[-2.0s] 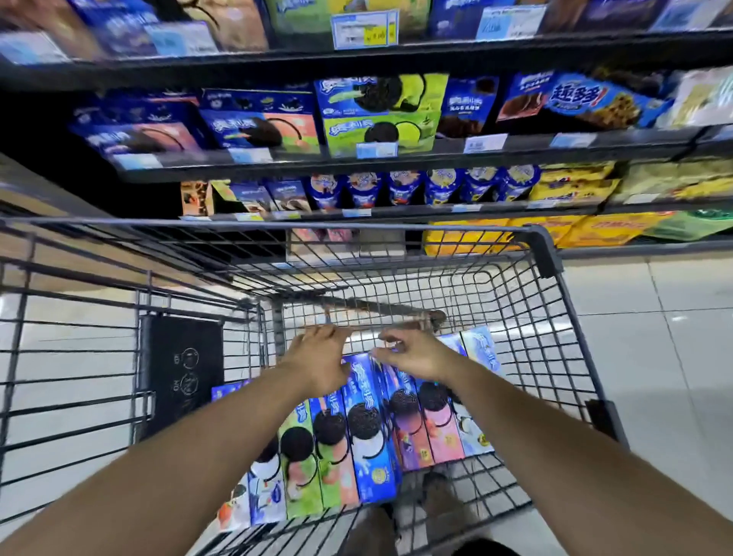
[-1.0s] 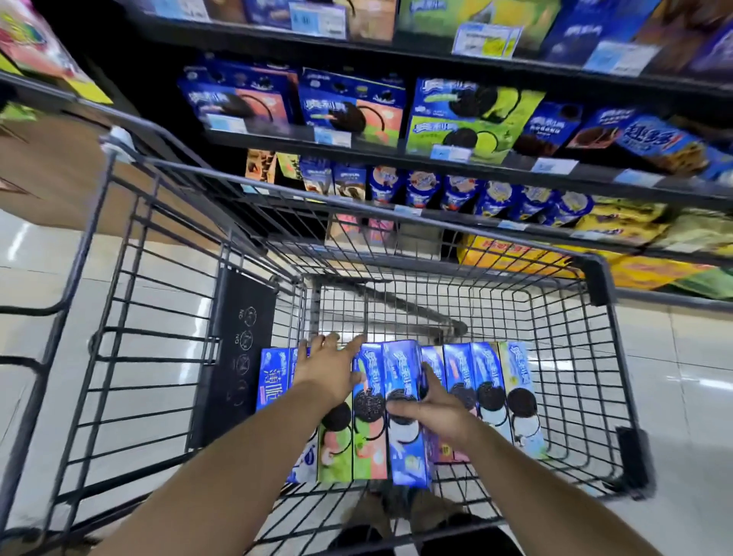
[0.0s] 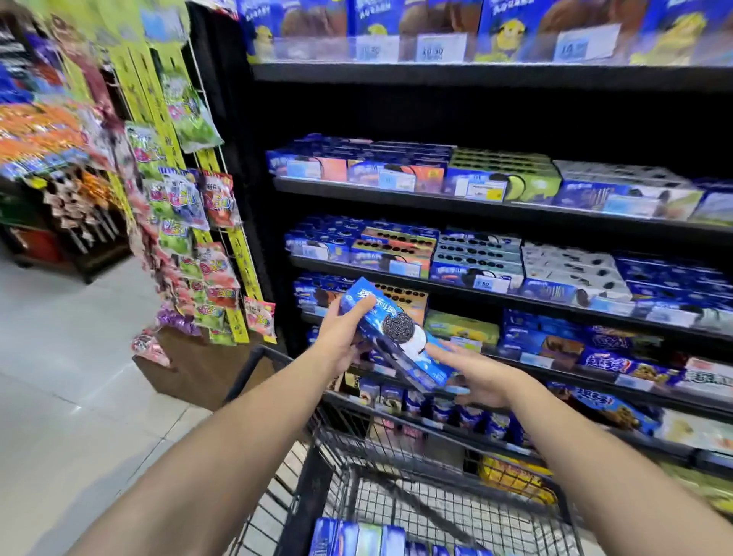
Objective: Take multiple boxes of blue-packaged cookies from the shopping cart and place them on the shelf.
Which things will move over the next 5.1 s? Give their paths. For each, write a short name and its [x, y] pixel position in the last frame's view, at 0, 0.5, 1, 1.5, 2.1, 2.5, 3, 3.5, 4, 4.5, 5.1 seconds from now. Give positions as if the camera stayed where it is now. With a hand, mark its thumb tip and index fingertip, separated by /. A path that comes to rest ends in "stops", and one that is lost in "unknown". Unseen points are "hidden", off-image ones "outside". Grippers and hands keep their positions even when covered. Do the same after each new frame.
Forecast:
blue Oreo box: [395, 335] [359, 274] [344, 254] [334, 234] [317, 234] stops
blue, pink and green Oreo box: [393, 542] [393, 542] [393, 542] [393, 542] [393, 542] [393, 542] [393, 542] [393, 542] [393, 542] [388, 555] [397, 520]
left hand: [376, 302]/[364, 303] [336, 246]/[331, 247] [315, 258]/[313, 248] [307, 238]/[298, 220] [291, 254]/[302, 224] [301, 256]/[304, 235] [355, 323]/[362, 308] [390, 477]/[393, 465] [366, 550]/[383, 503] [366, 548]/[384, 502] [394, 482]/[398, 483]
right hand: [423, 347]/[423, 345] [387, 302]/[389, 308] [371, 276]/[387, 249] [356, 250]/[372, 240] [340, 244]/[351, 247] [352, 242]/[358, 247] [390, 321]/[391, 316] [422, 493]/[427, 492] [393, 515]/[410, 532] [396, 516]/[405, 528] [391, 507]/[403, 498]

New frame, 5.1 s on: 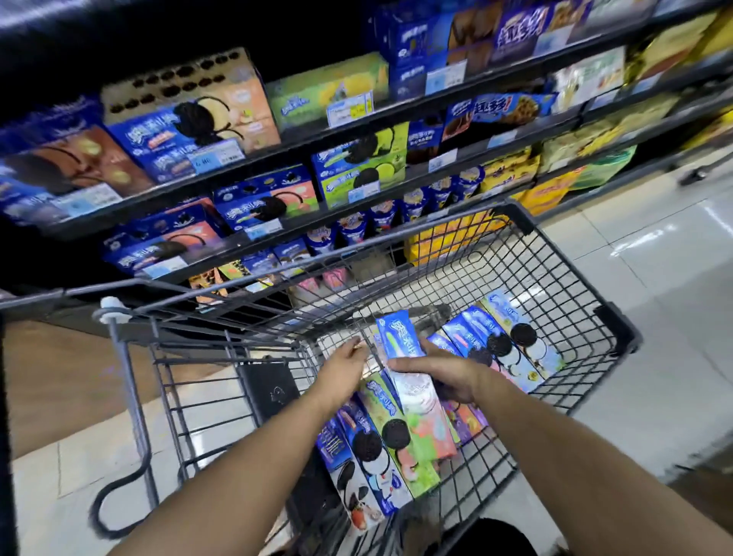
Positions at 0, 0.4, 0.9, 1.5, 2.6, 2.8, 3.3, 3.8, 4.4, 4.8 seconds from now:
blue, pink and green Oreo box: [415, 387] [373, 250] outside outside outside outside outside outside stops
left hand: [372, 345]/[373, 340] [326, 148]/[323, 177] outside/[17, 25] outside outside outside outside [131, 9]/outside [342, 294]/[337, 277] [358, 404]/[339, 376]
right hand: [390, 374]/[390, 350] [328, 234]/[326, 216] [238, 68]/[265, 119] outside outside outside outside outside [367, 288]/[367, 281] [349, 352]/[360, 360]

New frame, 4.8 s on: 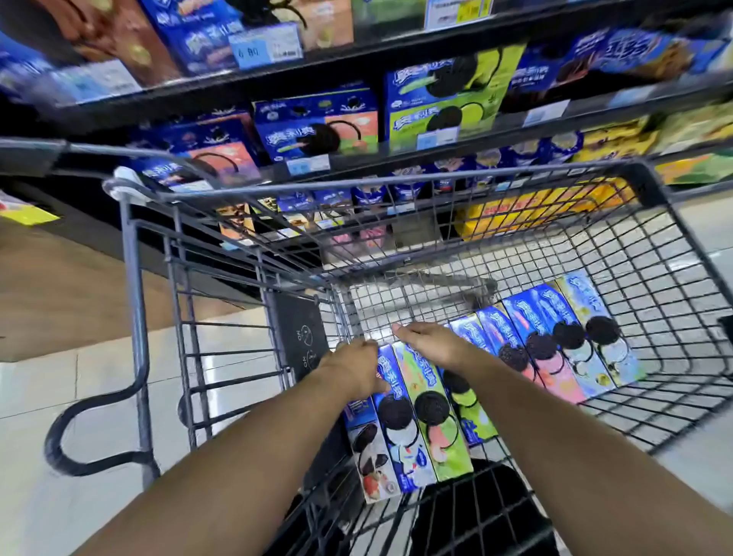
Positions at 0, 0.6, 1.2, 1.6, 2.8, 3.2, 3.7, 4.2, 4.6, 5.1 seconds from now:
green and pink Oreo box: [432, 410] [437, 417] [516, 240] outside hidden hidden outside outside outside outside
left hand: [389, 387]/[370, 350] [392, 391]/[373, 349] [467, 124]/[428, 150] outside unknown
right hand: [390, 326]/[398, 336] [399, 389]/[417, 339] [470, 241]/[444, 193] outside outside outside outside outside outside outside

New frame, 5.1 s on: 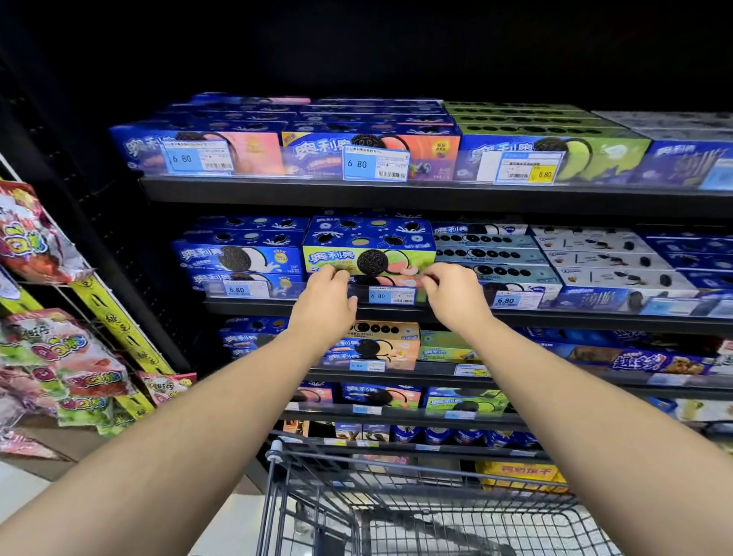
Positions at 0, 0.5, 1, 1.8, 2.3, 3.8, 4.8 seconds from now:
blue and white Oreo box with light blue side: outside outside outside outside outside [606, 354] [535, 258]
left hand: [353, 293]/[345, 275] [381, 372]/[380, 359] outside outside outside [516, 359]/[483, 303] [485, 273]/[472, 251]
right hand: [426, 276]/[420, 279] [418, 353]/[415, 353] outside outside outside [626, 392]/[626, 312] [554, 288]/[553, 228]

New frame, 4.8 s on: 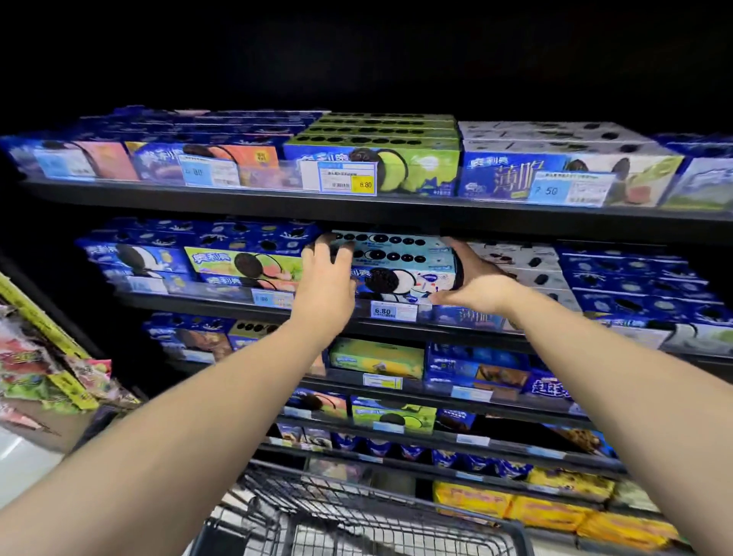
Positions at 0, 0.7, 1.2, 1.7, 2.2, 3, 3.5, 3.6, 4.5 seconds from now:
blue and white Oreo box with light blue side: [392, 268] [371, 267] stops
blue and white strawberry Oreo Thins box: outside outside outside outside outside outside outside outside [531, 448]
left hand: [351, 281]/[340, 258] [363, 298]/[361, 286] [346, 424]/[348, 410] outside outside outside [315, 555]/[324, 523] outside/[361, 524] [458, 401]/[436, 381]
right hand: [427, 300]/[442, 239] [441, 292]/[444, 281] [394, 419]/[398, 410] outside outside outside outside/[330, 550] outside/[349, 541] [598, 487]/[576, 428]

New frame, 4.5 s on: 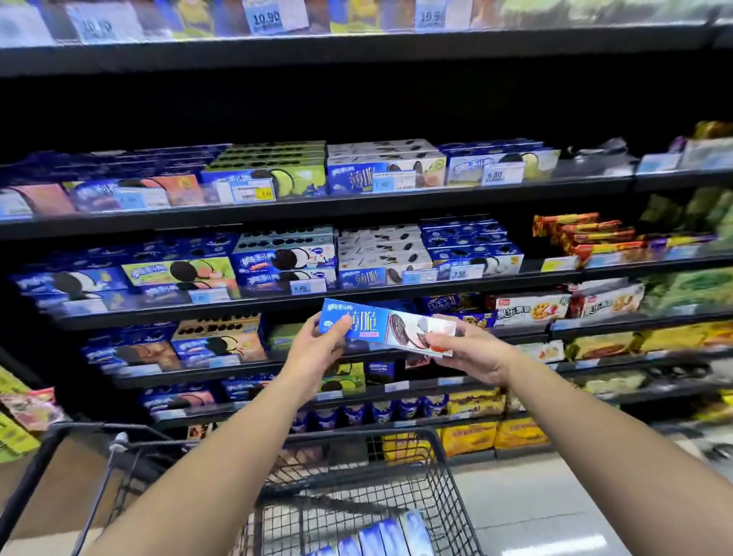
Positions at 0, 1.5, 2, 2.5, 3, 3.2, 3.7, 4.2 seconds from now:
blue and white strawberry Oreo Thins box: [387, 329] [398, 249] [387, 250] stops
left hand: [348, 319]/[338, 317] [368, 264]/[350, 260] [365, 267]/[359, 258] [368, 339]/[365, 335] [356, 478]/[356, 475] [365, 522]/[364, 512] outside/[395, 528] outside/[393, 528]
right hand: [427, 344]/[425, 325] [424, 261]/[427, 220] [418, 260]/[426, 227] [423, 319]/[425, 314] [396, 474]/[393, 464] [416, 521]/[410, 496] [404, 539]/[405, 511] [403, 545]/[399, 516]

